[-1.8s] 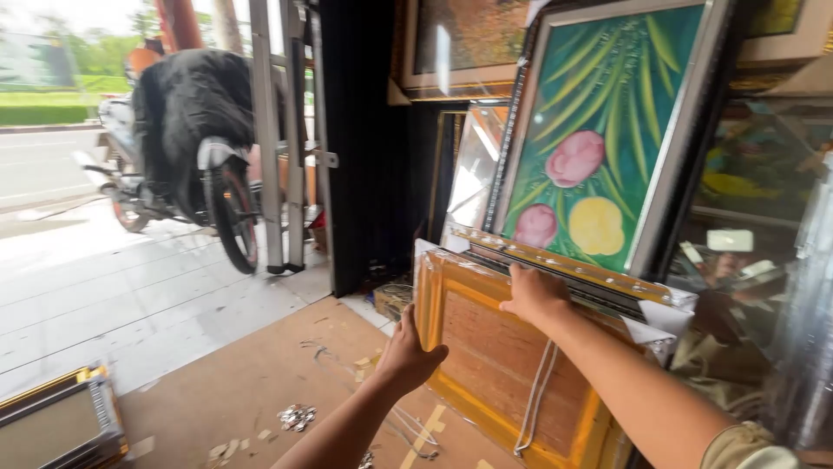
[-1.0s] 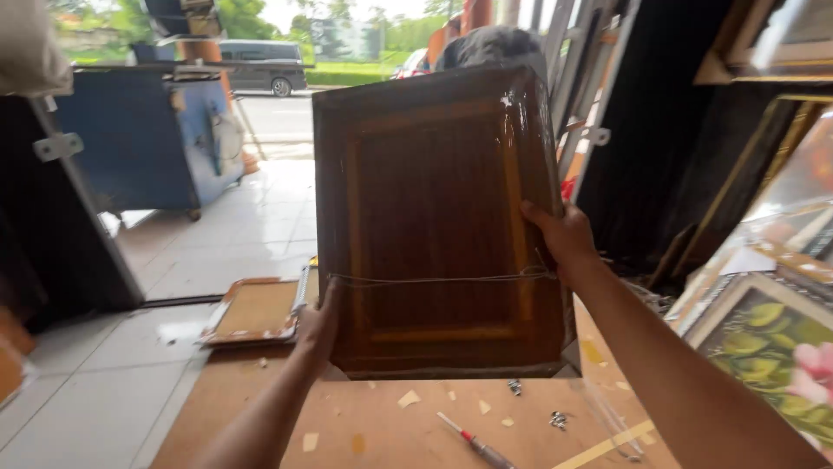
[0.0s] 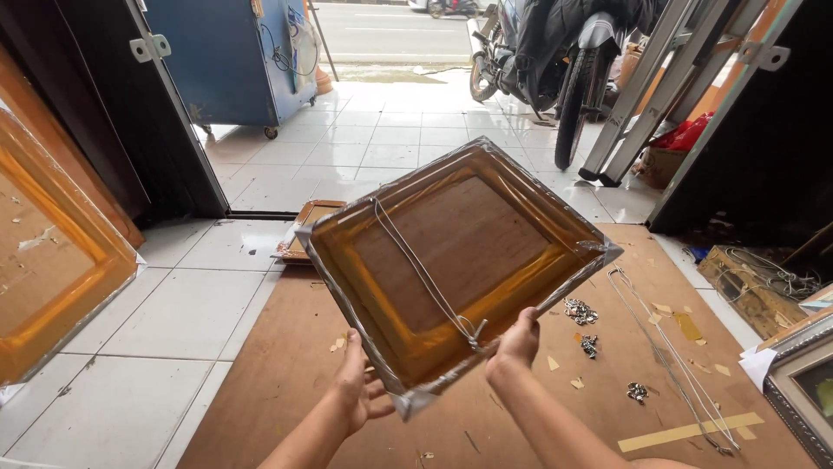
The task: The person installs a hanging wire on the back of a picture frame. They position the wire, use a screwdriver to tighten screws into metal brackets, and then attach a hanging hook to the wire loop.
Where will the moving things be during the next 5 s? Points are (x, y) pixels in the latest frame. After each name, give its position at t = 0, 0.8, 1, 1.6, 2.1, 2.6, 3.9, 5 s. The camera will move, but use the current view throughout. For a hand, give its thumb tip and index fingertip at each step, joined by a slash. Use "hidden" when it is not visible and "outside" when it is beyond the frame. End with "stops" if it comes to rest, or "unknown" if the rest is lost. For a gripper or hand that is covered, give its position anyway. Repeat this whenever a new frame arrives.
plastic-wrapped picture frame with yellow tape and hanging cord: (452, 261) (408, 281) (426, 308) (448, 351) (444, 344) stops
red-handled screwdriver: hidden (597, 345) (604, 367) (591, 388) (580, 357) (560, 385) (407, 355) (389, 363)
left hand: (349, 331)/(394, 355) (292, 315)/(288, 335) (316, 321)/(311, 340) (357, 367)/(329, 389) (368, 372)/(335, 348) (368, 415)/(356, 380) (390, 406)/(387, 372) (390, 409)/(384, 372)
right hand: (534, 309)/(519, 310) (591, 321)/(576, 320) (570, 325)/(565, 329) (577, 401)/(580, 396) (572, 370)/(576, 356) (559, 397)/(563, 380) (419, 361)/(416, 335) (400, 377)/(393, 352)

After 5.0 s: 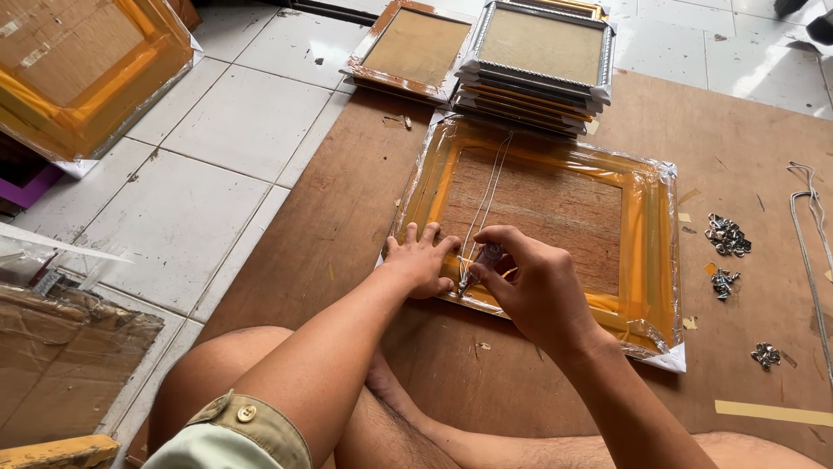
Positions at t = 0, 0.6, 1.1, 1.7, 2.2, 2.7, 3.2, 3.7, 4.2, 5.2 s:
red-handled screwdriver: (484, 264) (474, 275) (465, 274) (475, 273) (467, 277) stops
left hand: (452, 286)/(452, 244) (446, 284)/(420, 218) (437, 276)/(405, 220) (464, 300)/(464, 293) (450, 288)/(463, 285) (452, 294)/(461, 291) (452, 287)/(464, 282) (454, 288)/(464, 291) stops
right hand: (482, 269)/(480, 238) (465, 240)/(516, 269) (465, 269)/(482, 263) (464, 237)/(506, 238) (480, 277)/(467, 278) (462, 249)/(488, 251) (485, 261)/(419, 249) (470, 257)/(478, 259) (460, 274)/(440, 232) (431, 261)/(480, 218)

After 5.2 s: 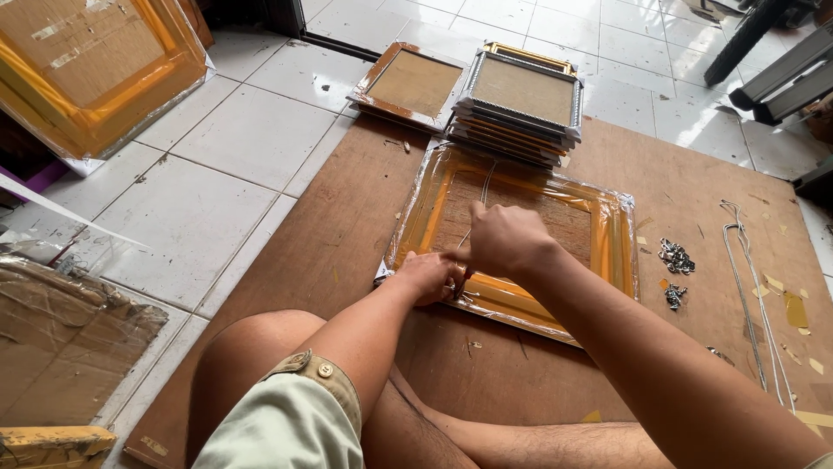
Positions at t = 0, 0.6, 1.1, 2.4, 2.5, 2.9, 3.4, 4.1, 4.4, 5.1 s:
right hand: (440, 257)/(480, 225) (478, 264)/(458, 276) (463, 258)/(466, 260) (444, 268)/(466, 212) (456, 233)/(489, 251) (479, 266)/(473, 253) (460, 246)/(485, 260) (477, 280)/(445, 231) (469, 257)/(484, 257) (444, 273)/(468, 225)

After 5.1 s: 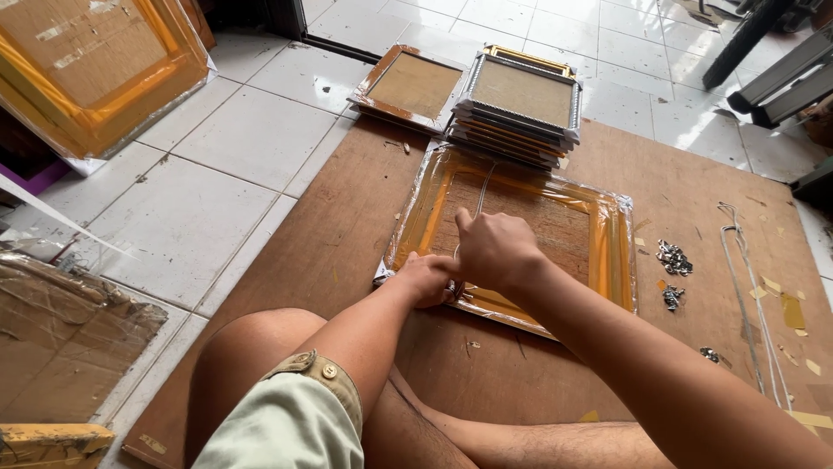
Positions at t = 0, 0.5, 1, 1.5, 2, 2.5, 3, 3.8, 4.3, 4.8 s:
red-handled screwdriver: (459, 283) (462, 276) (465, 278) (463, 269) (470, 273) (474, 269) (466, 274) (468, 271) (469, 277) (463, 279)
right hand: (443, 273)/(466, 226) (457, 266)/(455, 271) (461, 248)/(474, 257) (471, 262)/(455, 272) (465, 251)/(480, 258) (465, 281)/(463, 211) (464, 272)/(465, 268) (470, 253)/(462, 262) (469, 259)/(483, 240) (455, 269)/(478, 239)

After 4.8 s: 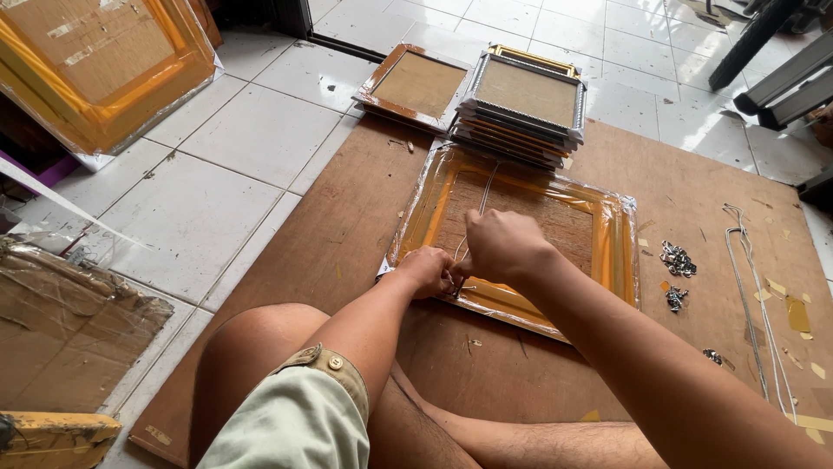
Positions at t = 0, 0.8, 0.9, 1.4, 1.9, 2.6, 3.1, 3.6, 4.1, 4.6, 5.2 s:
left hand: (448, 285)/(456, 282) (449, 284)/(456, 282) (450, 285)/(460, 286) (449, 282)/(451, 279) (450, 286)/(460, 286) (449, 285)/(453, 280) (424, 308)/(454, 299) (427, 297)/(452, 292) (426, 295)/(454, 288) stops
right hand: (456, 268)/(479, 238) (441, 264)/(451, 201) (447, 246)/(477, 248) (461, 248)/(454, 268) (469, 251)/(471, 256) (443, 268)/(456, 270) (460, 260)/(463, 264) (470, 278)/(474, 272) (452, 229)/(485, 219) (478, 272)/(476, 261) (470, 248)/(482, 259)

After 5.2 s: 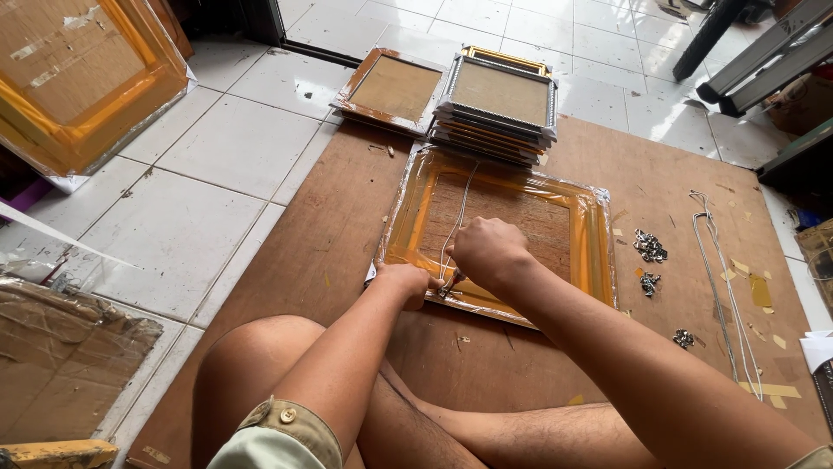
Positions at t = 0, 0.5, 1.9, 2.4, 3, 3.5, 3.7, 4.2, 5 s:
right hand: (456, 250)/(469, 260) (450, 275)/(445, 278) (450, 264)/(453, 265) (425, 283)/(433, 216) (447, 271)/(444, 270) (456, 266)/(463, 261) (457, 275)/(460, 263) (430, 288)/(430, 210) (466, 266)/(458, 275)

